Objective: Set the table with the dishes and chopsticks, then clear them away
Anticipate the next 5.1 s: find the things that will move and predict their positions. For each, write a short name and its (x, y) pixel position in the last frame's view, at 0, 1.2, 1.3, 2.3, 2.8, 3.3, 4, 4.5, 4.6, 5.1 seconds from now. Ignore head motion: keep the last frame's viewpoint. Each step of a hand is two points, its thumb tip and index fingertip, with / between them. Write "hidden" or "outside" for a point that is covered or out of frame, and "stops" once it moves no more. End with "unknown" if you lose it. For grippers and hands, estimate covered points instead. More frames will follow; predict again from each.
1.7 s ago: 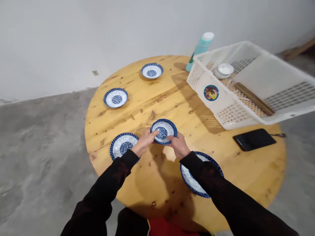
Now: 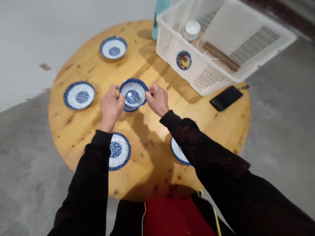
blue and white patterned bowl: (133, 93) (194, 143) (194, 143) (190, 147) stops
left hand: (120, 96)/(120, 91) (184, 143)/(186, 138) (184, 142)/(185, 139) (152, 170)/(154, 164) (133, 184)/(136, 176) outside/(148, 235) outside outside outside/(62, 229) (84, 134)/(90, 130)
right hand: (146, 93)/(146, 92) (208, 146)/(209, 144) (208, 146)/(209, 145) (211, 154)/(211, 154) (180, 189)/(178, 184) (183, 234)/(179, 222) outside outside outside/(96, 231) (134, 131)/(135, 126)

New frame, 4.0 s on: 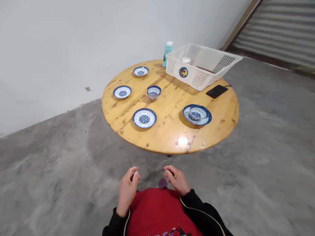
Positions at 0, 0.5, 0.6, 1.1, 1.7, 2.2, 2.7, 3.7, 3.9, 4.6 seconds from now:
blue and white patterned bowl: (154, 91) (154, 91) (154, 91) (154, 91) (155, 92) (155, 93) (146, 117) stops
left hand: (137, 172)/(138, 170) (105, 159)/(108, 159) (109, 152)/(113, 153) (131, 100)/(132, 101) (149, 89)/(150, 87) (145, 89)/(149, 87) (138, 109)/(144, 110) (121, 107)/(125, 108) (120, 106)/(124, 107) (114, 108)/(118, 110)
right hand: (165, 171)/(163, 171) (132, 166)/(130, 167) (135, 159)/(134, 160) (159, 100)/(159, 100) (159, 92)/(161, 92) (158, 94)/(158, 96) (149, 119)/(151, 122) (145, 120)/(145, 123) (144, 120)/(145, 123) (123, 122)/(126, 127)

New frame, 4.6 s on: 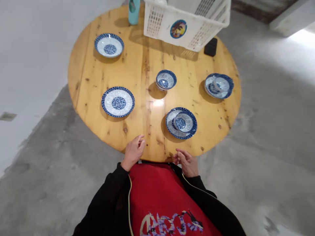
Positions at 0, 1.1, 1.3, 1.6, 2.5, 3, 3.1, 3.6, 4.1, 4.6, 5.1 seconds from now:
blue and white patterned bowl: (166, 80) (166, 80) (166, 80) (166, 80) (166, 80) (165, 82) (164, 82) (166, 81) (159, 80) (118, 100) (112, 98)
left hand: (143, 141)/(145, 137) (157, 163)/(155, 157) (157, 162)/(155, 156) (132, 161)/(133, 154) (91, 134)/(97, 132) (90, 112)/(93, 115) (94, 110)/(97, 112) (97, 98)/(101, 101) (107, 83)/(112, 86) (106, 101)/(112, 100) (104, 103)/(110, 101)
right hand: (177, 151)/(176, 150) (176, 157)/(170, 155) (174, 158)/(169, 156) (155, 155)/(152, 153) (150, 115)/(151, 116) unknown

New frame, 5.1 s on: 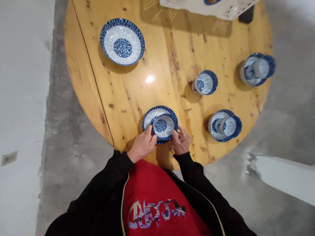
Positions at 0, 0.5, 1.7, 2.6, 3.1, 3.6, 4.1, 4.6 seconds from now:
blue and white patterned bowl: (206, 83) (206, 83) (206, 83) (190, 86) (180, 89) (129, 57) (124, 45) (122, 46)
left hand: (156, 135)/(154, 126) (135, 129)/(137, 123) (129, 128)/(131, 122) (131, 128)/(132, 124) (145, 100)/(146, 100) (113, 47)/(118, 48) (108, 32)/(114, 40) (108, 31)/(113, 39)

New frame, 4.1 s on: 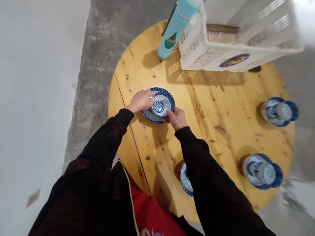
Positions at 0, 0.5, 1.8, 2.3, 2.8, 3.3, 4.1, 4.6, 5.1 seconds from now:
blue and white patterned bowl: (161, 104) (160, 105) (160, 105) (159, 103) (159, 103) (164, 101) (166, 99) (168, 101) (174, 99)
left hand: (151, 99)/(153, 100) (151, 98)/(153, 100) (151, 97)/(153, 99) (147, 93)/(146, 93) (129, 126)/(131, 122) (155, 103)/(151, 107) (155, 102)/(155, 102) (155, 102)/(156, 103) (192, 145)/(189, 133)
right hand: (166, 112)/(168, 112) (168, 111)/(170, 111) (167, 111)/(170, 111) (173, 116)/(175, 115) (167, 177)/(161, 172) (201, 218)/(189, 206) (197, 215)/(188, 207) (196, 213)/(188, 206) (208, 228)/(197, 218)

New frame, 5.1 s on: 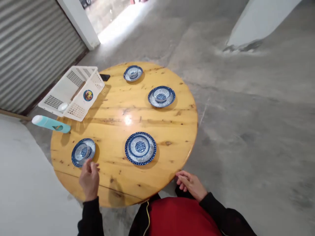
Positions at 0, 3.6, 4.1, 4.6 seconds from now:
left hand: (94, 165)/(92, 160) (153, 37)/(153, 39) (132, 47)/(132, 49) (116, 54)/(116, 57)

